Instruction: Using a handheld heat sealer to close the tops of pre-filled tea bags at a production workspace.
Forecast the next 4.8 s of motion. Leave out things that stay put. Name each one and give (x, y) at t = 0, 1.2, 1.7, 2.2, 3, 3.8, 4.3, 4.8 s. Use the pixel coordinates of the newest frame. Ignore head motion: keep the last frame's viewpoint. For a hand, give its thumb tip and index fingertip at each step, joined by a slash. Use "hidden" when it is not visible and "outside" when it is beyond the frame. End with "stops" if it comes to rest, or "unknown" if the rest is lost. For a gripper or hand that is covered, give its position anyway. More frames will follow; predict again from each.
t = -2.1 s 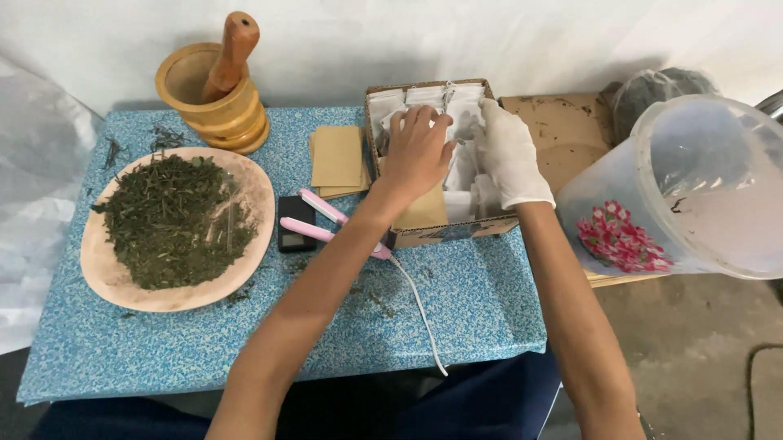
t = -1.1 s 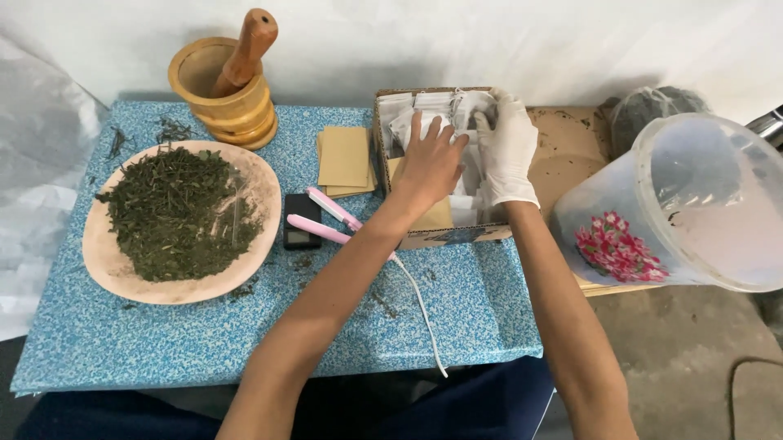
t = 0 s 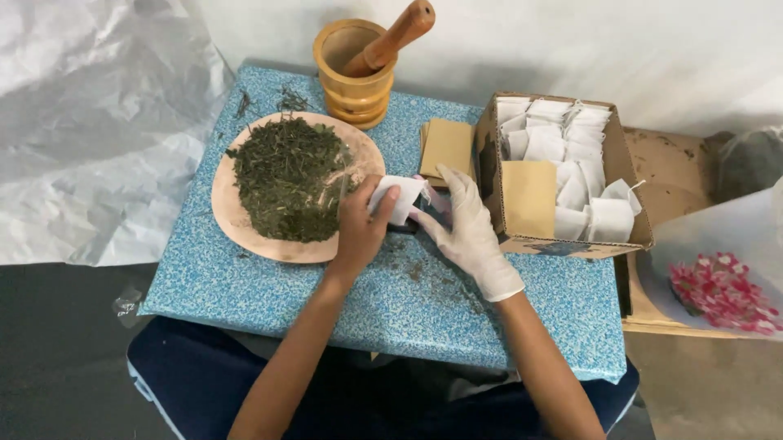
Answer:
white tea bag: (396, 199) (409, 238) (422, 228) (425, 214) (425, 217) (424, 220) (426, 221) (418, 215)
left hand: (394, 186)/(397, 196) (418, 218)/(433, 204) (411, 212)/(411, 207) (404, 201)/(409, 199) (418, 209)/(418, 183) (420, 210)/(416, 218) (421, 214)/(415, 221) (404, 201)/(406, 204)
right hand: (418, 217)/(441, 164) (424, 218)/(420, 212) (446, 224)/(450, 181) (442, 202)/(443, 199) (436, 203)/(437, 204) (432, 205)/(440, 193) (424, 209)/(440, 189) (443, 201)/(439, 188)

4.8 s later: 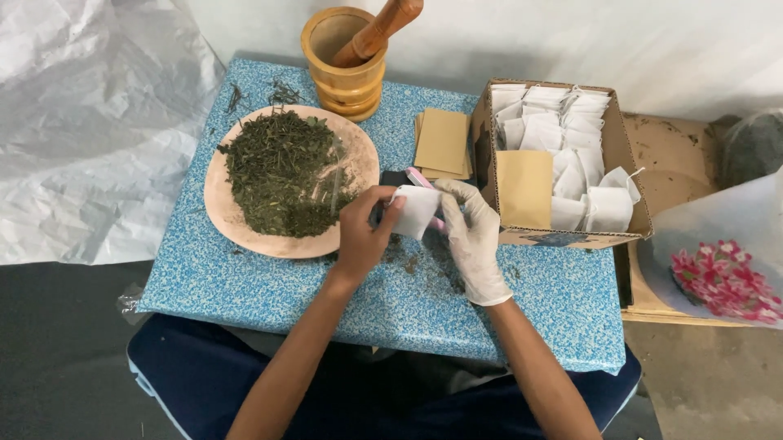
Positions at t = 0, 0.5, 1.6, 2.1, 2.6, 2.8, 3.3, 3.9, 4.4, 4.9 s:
pink handheld heat sealer: (433, 208) (421, 205) (431, 195) (419, 194) (433, 192) (436, 189) (432, 196) stops
white tea bag: (415, 210) (380, 182) (412, 200) (406, 194) (408, 200) stops
left hand: (400, 197)/(402, 199) (365, 180)/(368, 187) (400, 178)/(404, 180) (392, 177)/(398, 171) (401, 179)/(402, 174) (403, 181)/(408, 188) stops
right hand: (440, 195)/(436, 182) (403, 224)/(430, 182) (418, 212)/(427, 189) (406, 214)/(427, 181) (407, 213)/(419, 184) (410, 211)/(424, 188) (413, 212)/(424, 195) stops

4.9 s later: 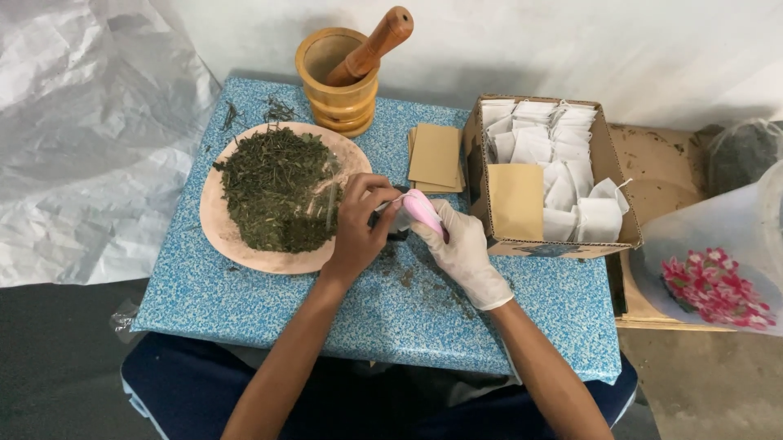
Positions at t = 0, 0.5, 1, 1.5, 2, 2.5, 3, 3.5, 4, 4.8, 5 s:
white tea bag: (401, 215) (402, 212) (401, 208) (399, 203) (396, 200) (393, 197) (352, 169) (380, 192) (396, 204) (405, 216) (402, 216)
left hand: (398, 197)/(404, 199) (398, 191)/(391, 203) (395, 190)/(387, 203) (390, 187)/(382, 198) (384, 182)/(380, 193) (378, 181)/(374, 192) (336, 165)/(335, 181) (364, 187)/(365, 187) (389, 194)/(394, 189) (389, 199)/(405, 196) (402, 206)/(405, 198)
right hand: (412, 222)/(422, 213) (411, 219)/(419, 210) (411, 219)/(417, 213) (410, 217)/(419, 212) (412, 216)/(419, 212) (412, 217)/(420, 212) (427, 216)/(431, 214) (417, 229)/(426, 205) (413, 231)/(436, 189) (397, 247)/(419, 197) (400, 245)/(421, 204)

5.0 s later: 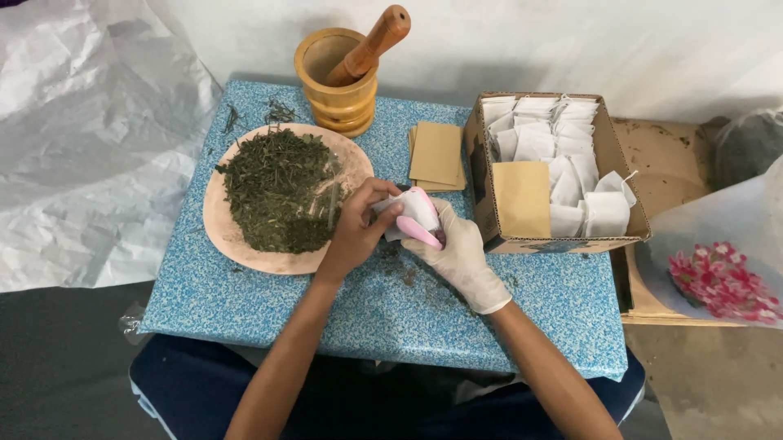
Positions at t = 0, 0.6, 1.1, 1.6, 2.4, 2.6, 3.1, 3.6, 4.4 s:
pink handheld heat sealer: (421, 221) (425, 218) (426, 219) (425, 221) (432, 213) (437, 212) (430, 223) (429, 209) (421, 216)
left hand: (401, 205)/(404, 197) (402, 206)/(403, 204) (407, 209)/(410, 208) (405, 209)/(408, 208) (404, 200)/(407, 203) (401, 199)/(402, 200) (393, 194)/(394, 197) (384, 191)/(388, 189) (399, 199)/(402, 196)
right hand: (401, 244)/(421, 203) (403, 227)/(418, 204) (404, 236)/(420, 210) (405, 230)/(421, 223) (406, 228)/(440, 207) (414, 230)/(445, 209) (402, 241)/(431, 209) (410, 221)/(434, 192) (400, 229)/(420, 212)

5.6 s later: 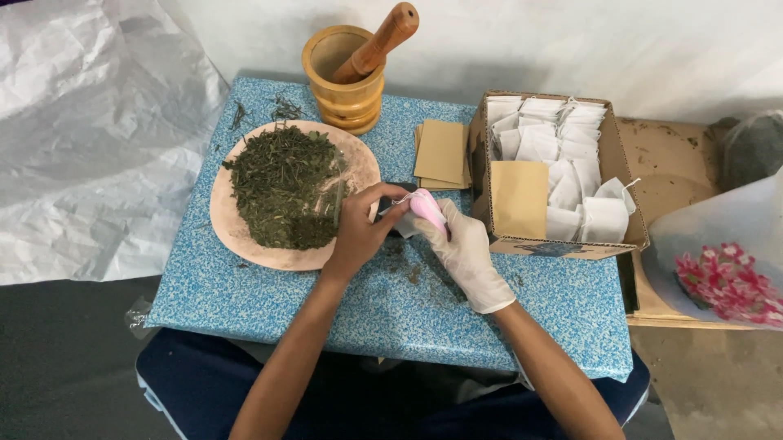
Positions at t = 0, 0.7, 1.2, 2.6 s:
left hand: (409, 201)/(411, 195) (407, 200)/(411, 196) (404, 197)/(398, 203) (397, 189)/(390, 197)

